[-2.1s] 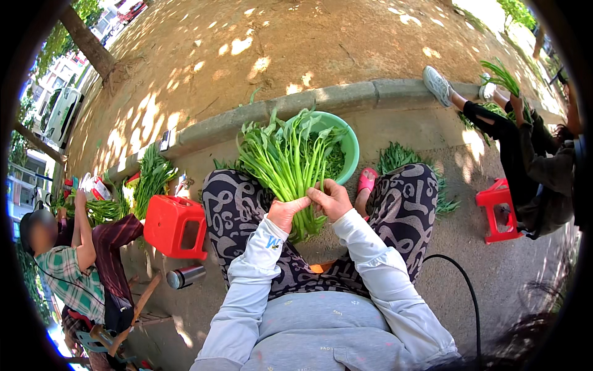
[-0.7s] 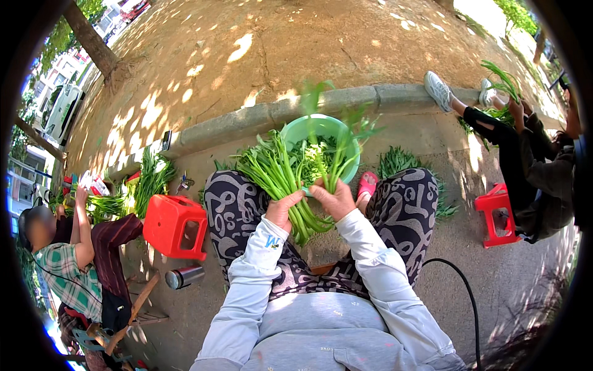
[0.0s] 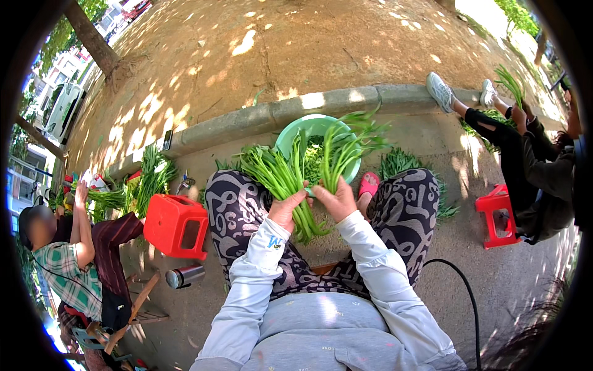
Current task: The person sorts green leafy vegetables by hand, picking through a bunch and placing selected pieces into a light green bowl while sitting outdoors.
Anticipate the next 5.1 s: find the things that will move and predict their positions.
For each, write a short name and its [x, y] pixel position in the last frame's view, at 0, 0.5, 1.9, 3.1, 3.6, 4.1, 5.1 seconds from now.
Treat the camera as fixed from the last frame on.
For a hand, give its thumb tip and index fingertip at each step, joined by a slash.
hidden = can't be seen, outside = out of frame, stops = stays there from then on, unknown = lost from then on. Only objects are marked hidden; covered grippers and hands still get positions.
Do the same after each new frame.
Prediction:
bunch of green water spinach: [285, 176] [286, 177] [292, 174] [274, 174] [300, 174] [308, 177] [303, 179]
left hand: [301, 191]/[303, 182] [300, 193]/[302, 185] [306, 196]/[301, 185] [302, 196]/[300, 187] [318, 208]/[316, 193] [300, 195]/[299, 190] [306, 195]/[308, 185]
right hand: [317, 187]/[323, 177] [325, 188]/[322, 181] [309, 203]/[308, 192] [336, 182]/[336, 175] [312, 193]/[312, 190] [330, 186]/[333, 179] [303, 210]/[303, 189]

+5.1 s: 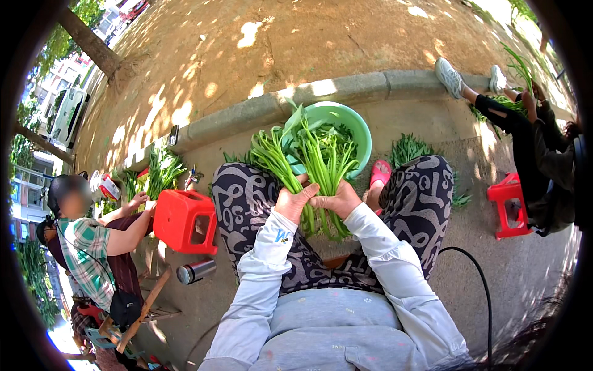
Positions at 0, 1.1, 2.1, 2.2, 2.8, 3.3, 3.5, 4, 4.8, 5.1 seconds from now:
bunch of green water spinach: [313, 169] [319, 168] [322, 163] [322, 164] [369, 154] [315, 165] [318, 165] [351, 154] [321, 161] [318, 158]
left hand: [317, 186]/[318, 175] [316, 185]/[317, 173] [315, 186]/[319, 179] [315, 187]/[318, 180] [303, 182]/[308, 176] [311, 184]/[310, 172] [313, 183]/[311, 172] [305, 184]/[304, 175] [311, 182]/[320, 175] [314, 184]/[325, 176]
right hand: [313, 201]/[313, 179] [320, 197]/[315, 181] [318, 194]/[315, 179] [318, 194]/[314, 179] [356, 166]/[356, 160] [324, 197]/[319, 182] [321, 201]/[317, 183] [346, 173]/[344, 164] [319, 196]/[318, 179] [316, 199]/[314, 180]

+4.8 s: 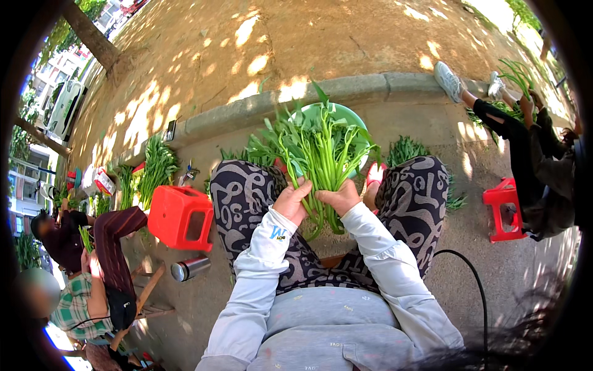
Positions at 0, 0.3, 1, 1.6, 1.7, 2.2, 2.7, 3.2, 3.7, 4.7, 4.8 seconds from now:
bunch of green water spinach: [320, 160] [316, 156] [309, 167] [292, 160] [287, 157] [297, 163] [280, 168] [295, 160] [285, 164] [280, 171] [280, 171]
left hand: [309, 180]/[318, 173] [312, 182]/[323, 175] [322, 194]/[322, 178] [313, 185]/[311, 175] [311, 184]/[307, 175] [312, 184]/[314, 176] [301, 179]/[300, 173] [312, 185]/[311, 174] [309, 181]/[306, 173] [301, 181]/[299, 175] [301, 181]/[298, 174]
right hand: [317, 194]/[316, 177] [314, 197]/[311, 179] [309, 215]/[307, 194] [322, 191]/[318, 180] [338, 172]/[335, 171] [315, 192]/[320, 182] [363, 165]/[362, 157] [316, 193]/[321, 183] [343, 167]/[348, 164] [367, 157]/[375, 153] [361, 158]/[367, 153]

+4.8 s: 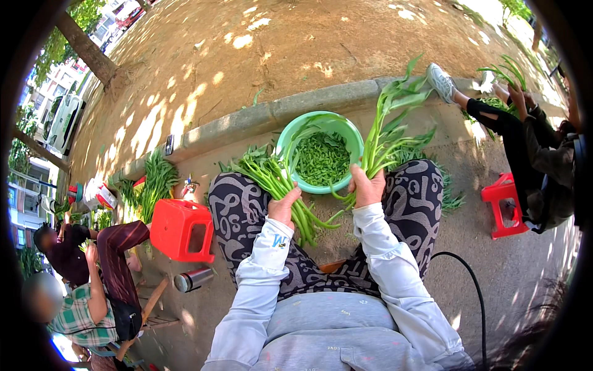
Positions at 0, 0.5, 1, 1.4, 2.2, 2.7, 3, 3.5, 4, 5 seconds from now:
bunch of green water spinach: [276, 182] [297, 177] [316, 178] [296, 168] [312, 168] [304, 170] [318, 163] [307, 163] [307, 169] [322, 162]
left hand: [298, 191]/[295, 184] [306, 192]/[305, 184] [296, 190]/[294, 186] [304, 189]/[303, 184] [301, 191]/[299, 187] [304, 189]/[305, 187] [302, 188]/[300, 185] [304, 191]/[302, 184] [315, 194]/[315, 187] [301, 191]/[299, 181]
right hand: [355, 166]/[361, 160] [312, 199]/[311, 184] [348, 168]/[350, 166] [310, 194]/[310, 182] [338, 175]/[340, 173] [320, 191]/[320, 181] [327, 182]/[329, 179] [318, 196]/[317, 187] [318, 192]/[315, 186] [332, 180]/[330, 179]

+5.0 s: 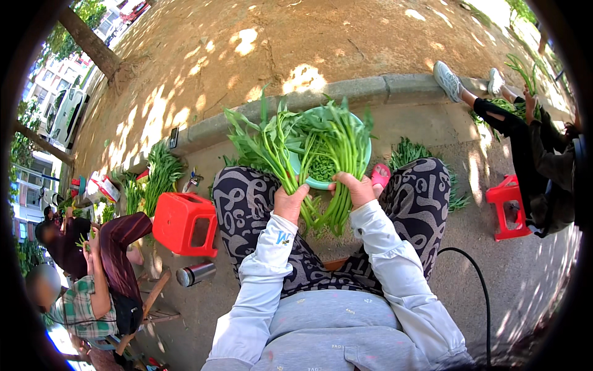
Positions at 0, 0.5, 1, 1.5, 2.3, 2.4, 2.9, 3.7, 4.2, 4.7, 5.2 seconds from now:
bunch of green water spinach: [329, 158] [321, 164] [319, 168] [335, 161] [331, 159] [336, 157] [347, 152] [334, 153] [326, 156] [331, 166] [334, 166]
left hand: [307, 186]/[305, 177] [313, 187]/[313, 180] [317, 190]/[315, 182] [308, 186]/[305, 181] [319, 191]/[320, 182] [314, 184]/[316, 178] [303, 181]/[307, 174] [307, 185]/[308, 176] [310, 188]/[314, 180] [313, 186]/[315, 183] [293, 178]/[289, 173]
right hand: [339, 176]/[336, 175] [324, 187]/[324, 179] [314, 203]/[315, 177] [331, 185]/[333, 174] [326, 182]/[328, 176] [331, 180]/[334, 175] [337, 176]/[341, 170] [335, 179]/[338, 169] [327, 183]/[329, 176] [328, 185]/[328, 174] [332, 182]/[334, 170]

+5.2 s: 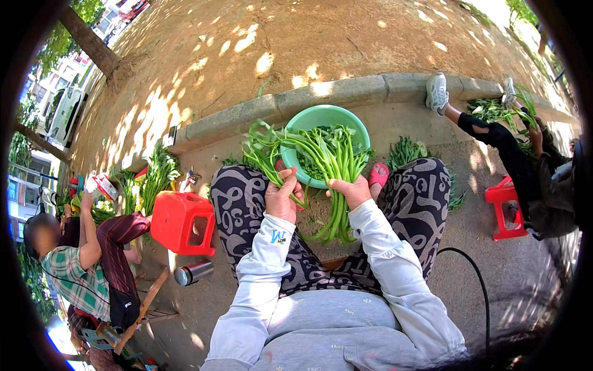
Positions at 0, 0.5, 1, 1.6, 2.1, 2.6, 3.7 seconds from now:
bunch of green water spinach: [334, 165] [324, 169] [338, 162] [323, 168] [304, 170] [293, 167] [296, 164]
left hand: [292, 177]/[288, 172] [297, 177]/[303, 166] [305, 191]/[308, 175] [309, 184]/[320, 182] [321, 196]/[322, 180] [315, 191]/[315, 177] [320, 191]/[317, 177]
right hand: [331, 181]/[333, 169] [317, 196]/[317, 174] [332, 179]/[333, 171] [315, 198]/[318, 175] [311, 211]/[308, 184] [315, 199]/[315, 180] [327, 182]/[329, 181]

